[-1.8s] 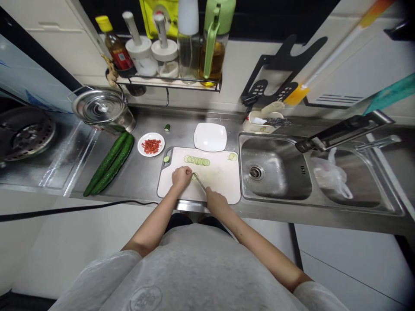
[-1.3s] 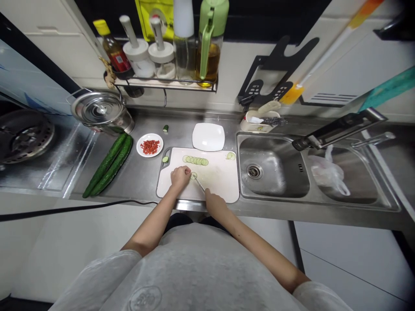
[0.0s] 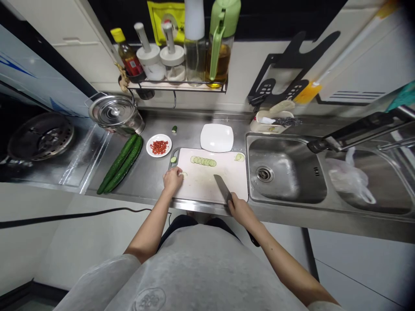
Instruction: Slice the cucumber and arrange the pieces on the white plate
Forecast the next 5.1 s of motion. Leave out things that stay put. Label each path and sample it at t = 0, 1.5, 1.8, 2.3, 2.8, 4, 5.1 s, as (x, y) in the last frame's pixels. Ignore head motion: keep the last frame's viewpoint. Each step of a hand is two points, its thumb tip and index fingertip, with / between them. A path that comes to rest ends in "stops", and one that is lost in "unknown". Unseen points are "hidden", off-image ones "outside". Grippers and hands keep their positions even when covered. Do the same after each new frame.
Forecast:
kitchen knife: (224, 189) (234, 189) (219, 187) (205, 186) (205, 185) (204, 186) (224, 192)
cucumber slice: (213, 163) (207, 173) (198, 178) stops
left hand: (181, 175)/(181, 172) (205, 171)/(205, 170) (195, 175)/(196, 175) (192, 175)/(194, 173) (192, 175)/(194, 173) (192, 175)/(194, 173) (195, 178)/(197, 176)
right hand: (230, 201)/(229, 198) (240, 201)/(239, 197) (227, 201)/(226, 197) (217, 199)/(213, 195) (216, 197)/(213, 193) (216, 198)/(211, 194) (233, 204)/(231, 200)

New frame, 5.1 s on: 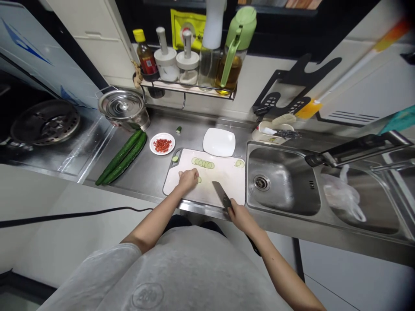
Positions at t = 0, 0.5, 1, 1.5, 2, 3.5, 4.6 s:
kitchen knife: (222, 195) (219, 193) (219, 193) (228, 188) (232, 190) (208, 186) (207, 185)
cucumber slice: (198, 180) (183, 179) (184, 175) (184, 175) (184, 175) hidden hidden
cucumber slice: (211, 166) (211, 166) (211, 166) (211, 166) (212, 165) (198, 179) (199, 179)
left hand: (195, 178)/(197, 177) (181, 178)/(180, 173) (181, 174)/(182, 171) (208, 164)/(208, 160) (212, 164)/(213, 163) (193, 175)/(195, 175) (194, 175)/(196, 175)
right hand: (230, 208)/(229, 204) (227, 206)/(225, 203) (227, 205)/(225, 202) (233, 201)/(232, 198) (237, 203)/(236, 199) (218, 197)/(215, 195) (219, 196)/(214, 194)

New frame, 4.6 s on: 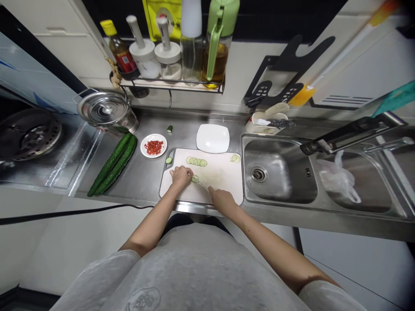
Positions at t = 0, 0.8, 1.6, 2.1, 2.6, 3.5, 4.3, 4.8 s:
kitchen knife: (204, 185) (206, 189) (214, 193) (215, 190) (215, 189) (227, 186) (221, 185) (219, 185)
cucumber slice: (195, 179) (195, 179) (196, 180) (180, 177) stops
cucumber slice: (204, 163) (204, 163) (204, 163) (204, 163) (204, 163) (205, 164) (202, 181) (199, 181)
left hand: (190, 175)/(192, 175) (189, 176)/(192, 175) (192, 179)/(193, 177) (178, 178)/(176, 175) (176, 175)/(176, 174) (202, 163)/(205, 162) (200, 180)/(201, 178) (193, 178)/(196, 176)
right hand: (216, 195)/(211, 193) (219, 201)/(214, 197) (226, 205)/(223, 202) (225, 201)/(223, 199) (224, 200)/(223, 199) (235, 198)/(234, 197) (229, 197)/(228, 196) (227, 197)/(226, 196)

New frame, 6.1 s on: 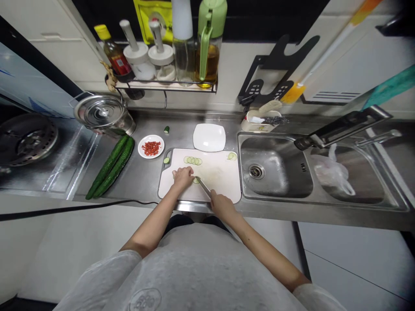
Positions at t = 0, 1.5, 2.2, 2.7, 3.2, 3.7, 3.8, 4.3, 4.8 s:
kitchen knife: (205, 187) (205, 190) (217, 191) (219, 187) (218, 185) (220, 185) (220, 185) (224, 186) (224, 184)
cucumber slice: (196, 180) (197, 180) (199, 180) (188, 178) (178, 175) stops
left hand: (193, 177)/(193, 174) (192, 177)/(192, 174) (194, 179)/(196, 179) (189, 178)/(189, 177) (175, 175)/(174, 173) (179, 171)/(177, 166) (186, 167)/(185, 163) (199, 161)/(198, 157) (198, 162)/(199, 160)
right hand: (215, 200)/(212, 197) (215, 203)/(211, 199) (226, 202)/(225, 201) (226, 199)/(225, 196) (225, 196)/(224, 194) (227, 197)/(226, 195) (228, 196)/(226, 194) (231, 198)/(230, 196) (231, 196)/(230, 195)

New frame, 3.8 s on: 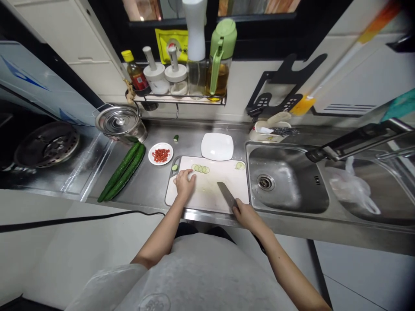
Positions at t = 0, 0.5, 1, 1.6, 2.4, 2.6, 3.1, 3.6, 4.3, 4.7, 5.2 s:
kitchen knife: (228, 195) (231, 196) (231, 195) (225, 192) (213, 193) (213, 194) (212, 193) (210, 194) (220, 202) (229, 199) (225, 196)
cucumber slice: (206, 170) (206, 170) (207, 171) (206, 186) (204, 186) (204, 187) (204, 186) (204, 186) (205, 185) (206, 186) (188, 184)
left hand: (193, 175)/(192, 171) (206, 170)/(205, 166) (205, 170)/(206, 169) (201, 183)/(205, 181) (200, 183)/(201, 180) (201, 182)/(201, 180) (201, 183)/(201, 179) (201, 183)/(200, 179) (202, 186)/(202, 182) (203, 185)/(205, 183) (184, 184)/(185, 181)
right hand: (235, 207)/(233, 205) (238, 209)/(238, 207) (238, 207)/(237, 206) (232, 204)/(231, 201) (223, 205)/(220, 201) (223, 206)/(219, 202) (223, 207)/(218, 200) (222, 207)/(217, 202) (232, 218)/(228, 212) (238, 212)/(236, 208) (234, 209)/(232, 205)

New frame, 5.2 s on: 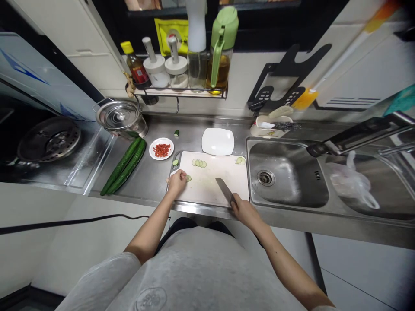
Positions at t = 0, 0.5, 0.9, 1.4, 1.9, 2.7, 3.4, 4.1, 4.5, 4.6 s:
kitchen knife: (225, 190) (224, 189) (226, 187) (229, 189) (227, 188) (215, 187) (213, 188) (219, 192) (232, 190) (231, 190)
cucumber slice: (204, 164) (204, 164) (204, 164) (205, 165) (210, 180) (206, 180) (207, 179) (208, 179) (207, 178) (203, 177)
left hand: (185, 178)/(186, 176) (182, 176)/(182, 175) (202, 165)/(202, 160) (201, 164)/(204, 163) (206, 178)/(209, 177) (203, 177)/(203, 174) stops
right hand: (234, 203)/(232, 199) (232, 201)/(230, 197) (233, 200)/(232, 195) (236, 201)/(234, 195) (234, 200)/(233, 197) (226, 200)/(222, 195) (224, 199)/(220, 195) (232, 208)/(226, 201) (237, 202)/(236, 198) (237, 202)/(236, 198)

